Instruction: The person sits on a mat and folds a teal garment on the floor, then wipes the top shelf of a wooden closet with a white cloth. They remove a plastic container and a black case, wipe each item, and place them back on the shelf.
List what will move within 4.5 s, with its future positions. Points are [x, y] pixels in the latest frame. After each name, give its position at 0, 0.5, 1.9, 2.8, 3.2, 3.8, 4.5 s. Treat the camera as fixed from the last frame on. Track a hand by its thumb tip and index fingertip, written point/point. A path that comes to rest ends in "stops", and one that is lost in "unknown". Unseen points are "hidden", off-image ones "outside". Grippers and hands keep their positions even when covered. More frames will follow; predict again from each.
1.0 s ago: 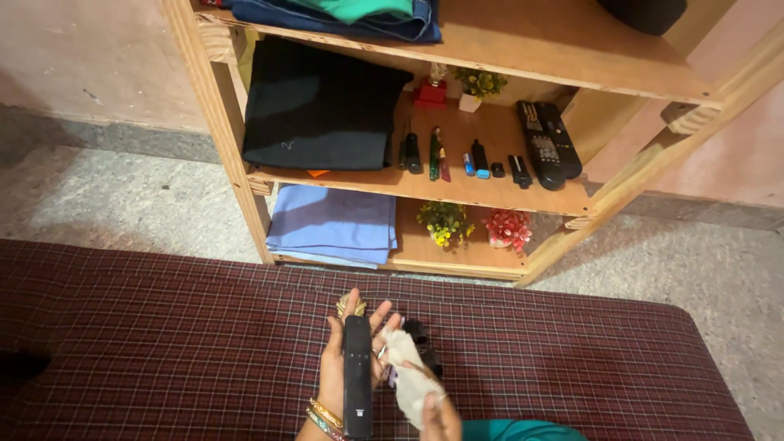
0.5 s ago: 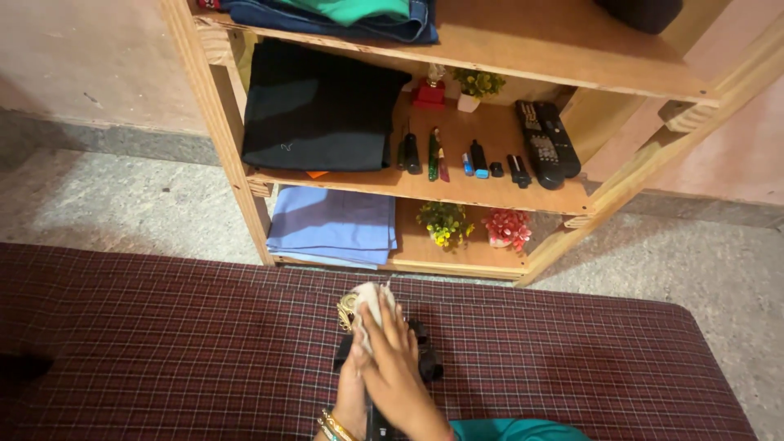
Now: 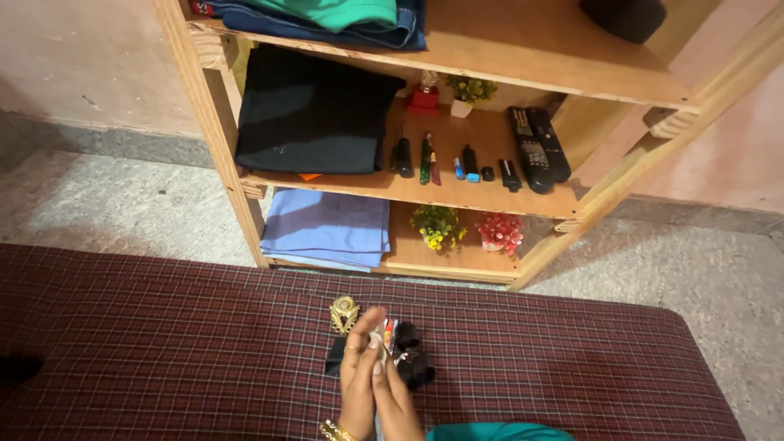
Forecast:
slim black remote: [373, 395] [379, 370] [615, 34] [576, 11] [575, 11] [575, 7] [575, 2]
white cloth: [379, 348] [396, 383] [645, 103] [604, 24] [599, 25] [593, 29] [605, 42]
left hand: [373, 343]/[378, 319] [368, 321]/[391, 319] [466, 125]/[496, 47] [477, 84]/[494, 55] [477, 85]/[495, 58] [476, 88]/[493, 59] [468, 130]/[493, 50]
right hand: [379, 363]/[376, 338] [386, 391]/[393, 354] [622, 97]/[639, 113] [579, 33]/outside [579, 34]/[603, 12] [583, 26]/[589, 26] [584, 36]/[610, 18]

